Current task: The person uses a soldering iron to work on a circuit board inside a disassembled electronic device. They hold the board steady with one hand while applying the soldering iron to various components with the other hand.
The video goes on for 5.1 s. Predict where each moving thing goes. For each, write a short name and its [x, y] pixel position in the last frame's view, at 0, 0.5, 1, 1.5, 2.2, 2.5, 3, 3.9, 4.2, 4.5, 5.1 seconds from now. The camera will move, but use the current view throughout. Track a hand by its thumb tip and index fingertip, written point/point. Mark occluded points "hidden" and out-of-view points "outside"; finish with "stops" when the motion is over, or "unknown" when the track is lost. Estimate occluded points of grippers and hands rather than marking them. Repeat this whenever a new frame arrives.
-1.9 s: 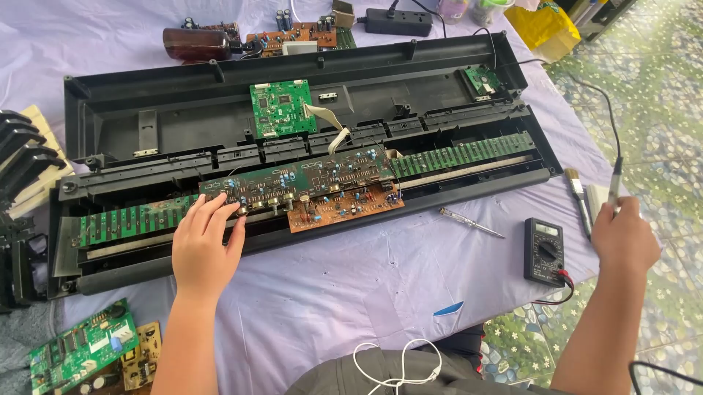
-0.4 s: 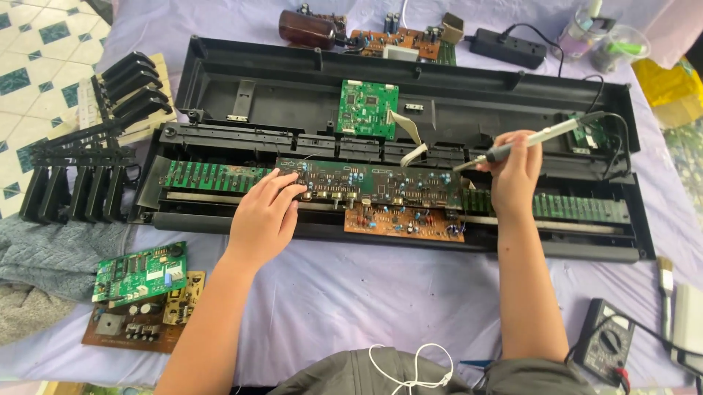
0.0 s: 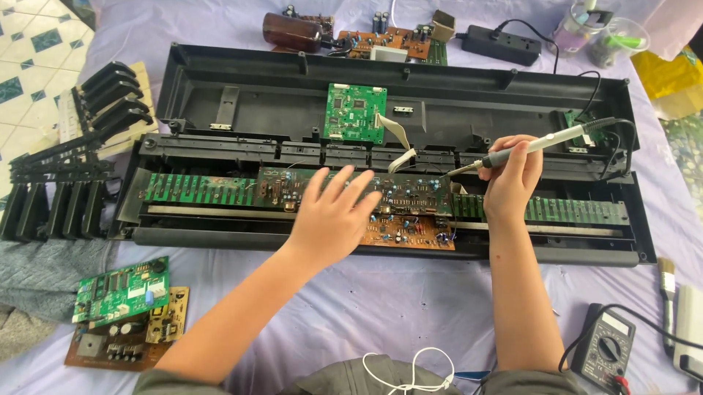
grey and white soldering iron: [529, 147] [524, 163] [515, 161] [520, 159] [518, 163] [518, 164] [521, 166] [518, 166] [518, 166] [520, 164] [520, 160]
left hand: [360, 207]/[377, 197] [354, 159]/[360, 164] [344, 161]/[355, 168] stops
right hand: [531, 143]/[511, 146] [524, 156]/[505, 164] [509, 150]/[507, 159] [508, 150]/[507, 158] [510, 152]/[500, 167] [509, 154]/[497, 168] [507, 158]/[498, 165] [507, 159]/[499, 165] [507, 159]/[498, 165] [508, 157]/[499, 163] [507, 153]/[494, 160]

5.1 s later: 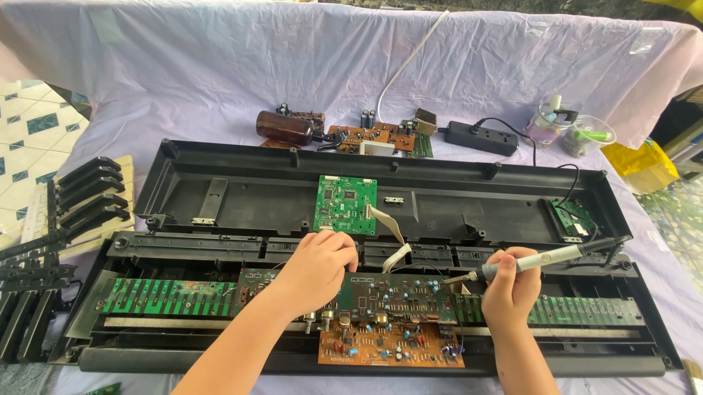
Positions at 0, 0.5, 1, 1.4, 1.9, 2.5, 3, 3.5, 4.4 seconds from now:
grey and white soldering iron: [524, 263] [526, 264] [521, 264] [520, 275] [511, 286] [506, 286] [490, 299] [513, 347] [483, 360]
right hand: [510, 256]/[496, 261] [520, 254]/[504, 262] [513, 254]/[501, 265] [511, 262]/[500, 271] [474, 272]/[477, 278] [471, 272]/[475, 280] [456, 281]/[462, 302] [489, 334]/[495, 323] [459, 342]/[471, 331]

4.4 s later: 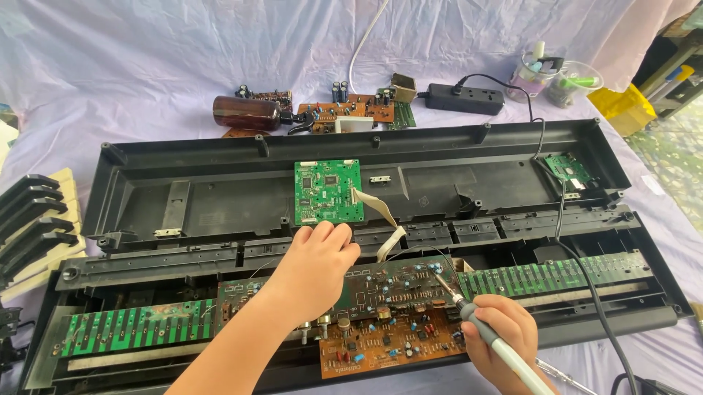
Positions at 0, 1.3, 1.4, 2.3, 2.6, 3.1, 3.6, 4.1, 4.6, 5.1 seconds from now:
grey and white soldering iron: [495, 342] [482, 352] [484, 348] [495, 341] [499, 336] [492, 334] [496, 339] [507, 346] [532, 305] [538, 305]
right hand: [468, 326]/[480, 312] [462, 341]/[471, 332] [464, 338]/[472, 328] [473, 333]/[483, 320] [480, 327]/[489, 316] [466, 323]/[476, 312] [469, 326]/[482, 313] [484, 333]/[495, 325] [510, 295]/[512, 289] [515, 293]/[517, 289]

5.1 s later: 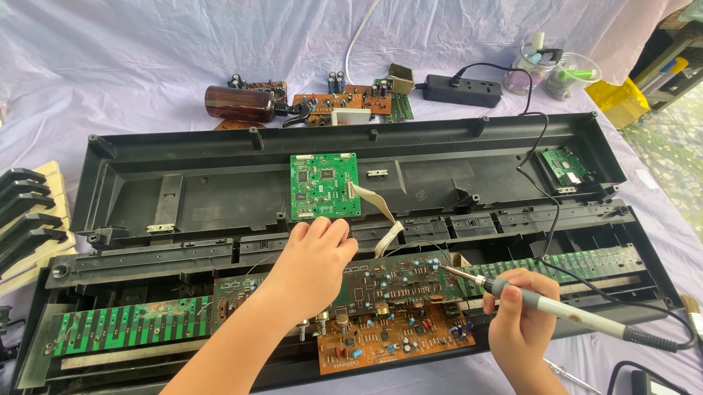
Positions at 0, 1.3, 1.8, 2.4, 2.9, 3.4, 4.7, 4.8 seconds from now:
grey and white soldering iron: [535, 301] [535, 300] [538, 300] [509, 336] [521, 324] [543, 311] [553, 300] [548, 297]
right hand: [513, 289]/[514, 285] [511, 288]/[508, 284] [515, 288]/[514, 284] [474, 316]/[483, 305] [482, 310]/[487, 296] [518, 302]/[515, 291] [531, 286]/[526, 286] [524, 284]/[520, 282]

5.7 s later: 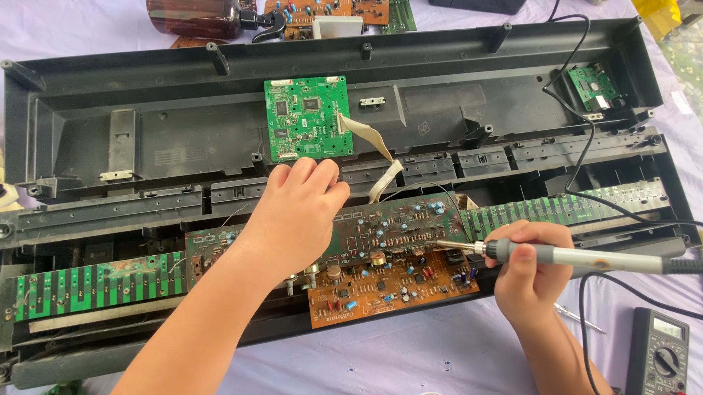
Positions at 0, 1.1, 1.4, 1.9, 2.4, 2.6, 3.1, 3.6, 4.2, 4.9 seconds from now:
grey and white soldering iron: [555, 255] [569, 253] [577, 254] [584, 257] [571, 250] [572, 244] [563, 236] [559, 239] [555, 241] [544, 243]
right hand: [529, 245]/[517, 242] [542, 238]/[539, 235] [550, 237]/[547, 236] [561, 240]/[556, 240] [542, 237]/[538, 235] [544, 230]/[538, 230] [537, 226]/[530, 222] [531, 232]/[525, 226] [526, 236]/[519, 228] [518, 238]/[507, 230]

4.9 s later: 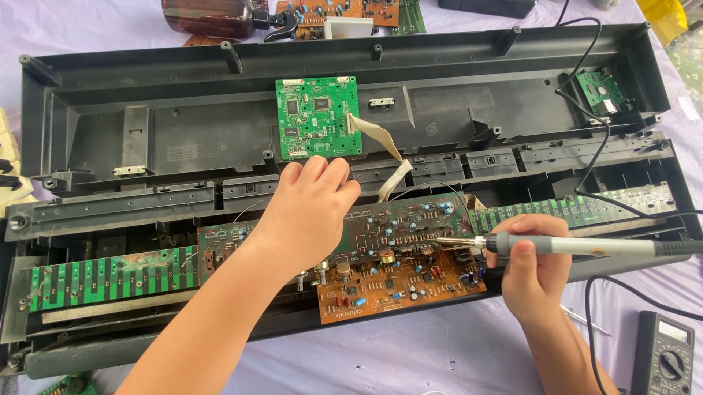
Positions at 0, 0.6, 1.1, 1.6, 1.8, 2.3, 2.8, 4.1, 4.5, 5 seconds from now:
grey and white soldering iron: [554, 245] [549, 246] [544, 249] [542, 253] [569, 246] [540, 187] [533, 202] [521, 206] [517, 206] [513, 209]
right hand: [528, 239]/[516, 232] [520, 245]/[511, 233] [514, 245]/[506, 232] [511, 251]/[503, 235] [539, 237]/[532, 231] [512, 192]/[495, 197] [509, 204]/[495, 204] [494, 210]/[486, 206] [491, 213]/[483, 207] [488, 217]/[478, 208]

